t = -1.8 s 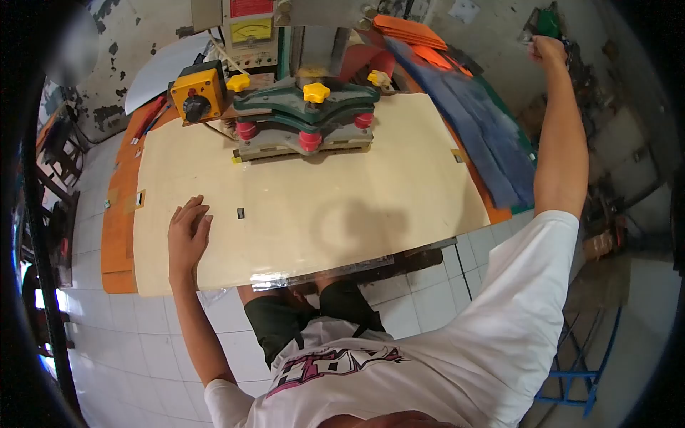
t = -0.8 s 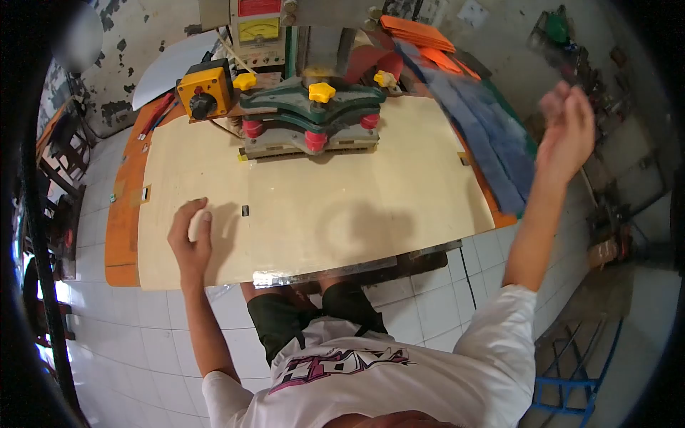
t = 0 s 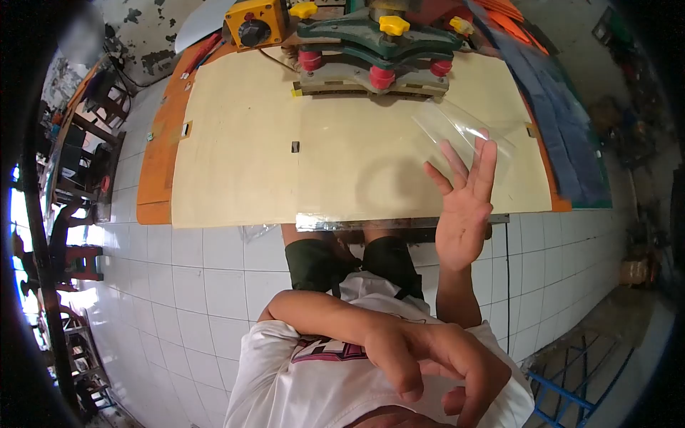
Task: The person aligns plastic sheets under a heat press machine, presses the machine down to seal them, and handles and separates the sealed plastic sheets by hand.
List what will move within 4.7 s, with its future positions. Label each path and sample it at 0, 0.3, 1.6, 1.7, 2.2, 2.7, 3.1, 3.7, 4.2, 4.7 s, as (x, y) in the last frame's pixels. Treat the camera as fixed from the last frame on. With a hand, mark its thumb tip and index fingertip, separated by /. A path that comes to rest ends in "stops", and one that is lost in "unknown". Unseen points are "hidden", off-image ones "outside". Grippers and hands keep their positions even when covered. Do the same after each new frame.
clear plastic sheet strip: (462, 134) hidden (466, 187) (454, 201) (387, 238) (373, 245) (364, 247) (350, 169) (368, 132) (356, 131)
left hand: (386, 406)/outside (390, 413)/outside (344, 278)/(353, 276) (320, 277)/(329, 274) (232, 288)/(232, 289) (204, 293)/(195, 283) (196, 297)/(198, 295) (168, 151)/(169, 160) (221, 124)/(205, 116) (223, 119)/(203, 113)

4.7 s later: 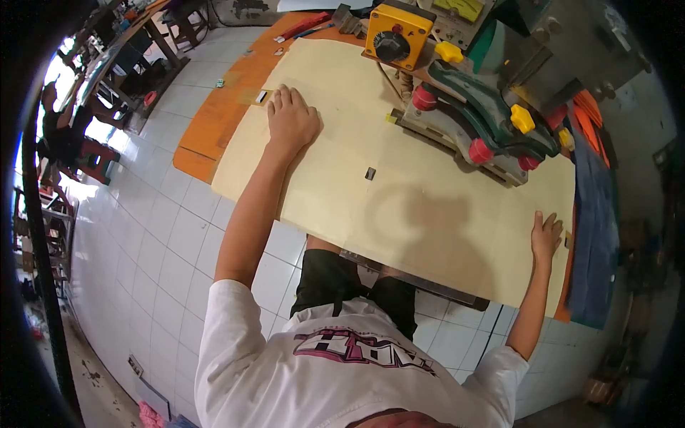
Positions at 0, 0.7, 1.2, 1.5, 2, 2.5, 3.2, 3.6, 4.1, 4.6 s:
clear plastic sheet strip: (428, 182) (440, 179) (447, 182) (434, 179) (437, 177) (438, 176) (432, 179) (441, 174) (435, 184) (432, 171)
left hand: (307, 107)/(288, 90) (308, 110)/(299, 114) (320, 104)/(294, 88) (323, 105)/(298, 88) (318, 107)/(297, 91) (329, 106)/(307, 92) (338, 98)/(292, 87) (337, 99)/(295, 86) unknown

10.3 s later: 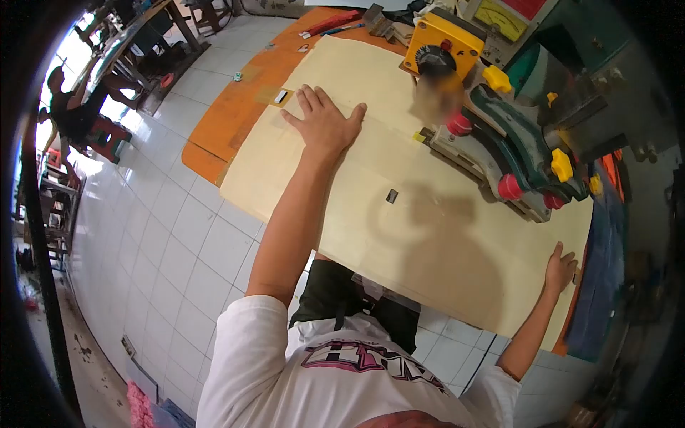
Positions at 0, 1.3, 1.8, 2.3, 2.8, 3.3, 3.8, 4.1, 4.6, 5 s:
clear plastic sheet strip: (455, 205) (477, 210) (472, 205) (482, 214) (485, 218) (487, 221) (486, 219) (485, 217) (479, 215) (473, 215)
left hand: (362, 108)/(314, 90) (363, 107)/(315, 88) (336, 103)/(311, 84) (310, 87)/(307, 80) (296, 85)/(293, 79) (283, 86)/(283, 79) (291, 86)/(292, 80) (297, 87)/(299, 81) (301, 87)/(303, 81) (312, 90)/(315, 83)

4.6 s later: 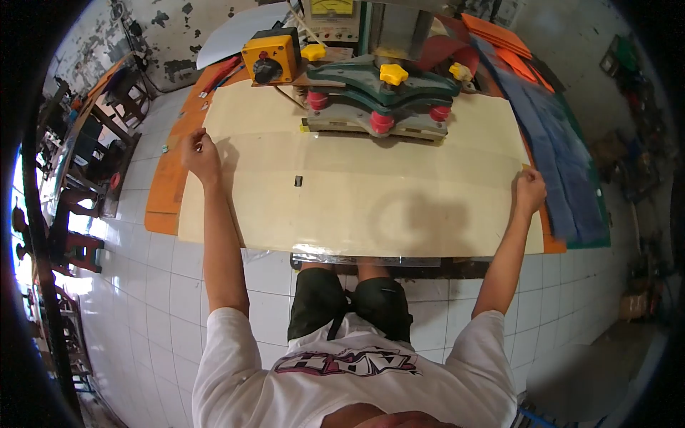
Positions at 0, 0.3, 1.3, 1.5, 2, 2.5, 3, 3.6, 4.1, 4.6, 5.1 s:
clear plastic sheet strip: (370, 158) (368, 162) (370, 162) (370, 162) (378, 194) (376, 163) (374, 159) (376, 161) (371, 158) (368, 164) (378, 167)
left hand: (203, 134)/(203, 130) (211, 133)/(212, 127) (249, 135)/(252, 128) (248, 137)/(252, 130) (265, 142)/(265, 132) (280, 152)/(281, 139) (304, 147)/(296, 130) (309, 159)/(294, 136) (313, 157)/(296, 138) (302, 155)/(280, 143) (319, 164)/(319, 142)
right hand: (526, 172)/(529, 170) (511, 173)/(524, 169) (504, 175)/(517, 173) (503, 172)/(508, 169) (552, 269)/(563, 259) (507, 145)/(516, 128) (445, 169)/(450, 143) (444, 176)/(448, 155) (440, 164)/(442, 166) (467, 166)/(466, 163) (478, 167)/(479, 163)

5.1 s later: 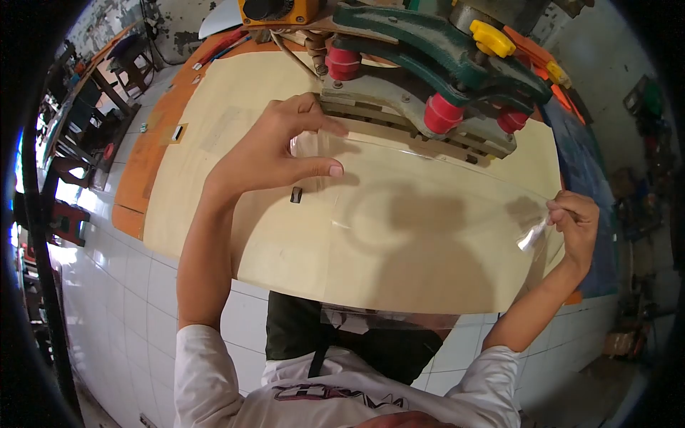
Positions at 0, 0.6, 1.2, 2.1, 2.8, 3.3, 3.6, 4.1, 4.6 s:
clear plastic sheet strip: (423, 190) (432, 200) (415, 189) (424, 192) (419, 190) (417, 191) (418, 188) (411, 190) (410, 185)
left hand: (332, 172)/(337, 137) (318, 159)/(314, 163) (281, 131)/(271, 136) (245, 107)/(240, 117) (247, 105)/(242, 115) (249, 107)/(247, 117) (304, 134)/(298, 139) (327, 134)/(314, 134) (320, 123)/(307, 122)
right hand: (551, 212)/(548, 205) (576, 208)/(562, 216) (555, 211)/(544, 215) (531, 207)/(528, 211) (527, 205)/(522, 198) (526, 204)/(523, 197) (530, 189)/(530, 187) (532, 185)/(533, 181) (525, 190)/(525, 186)

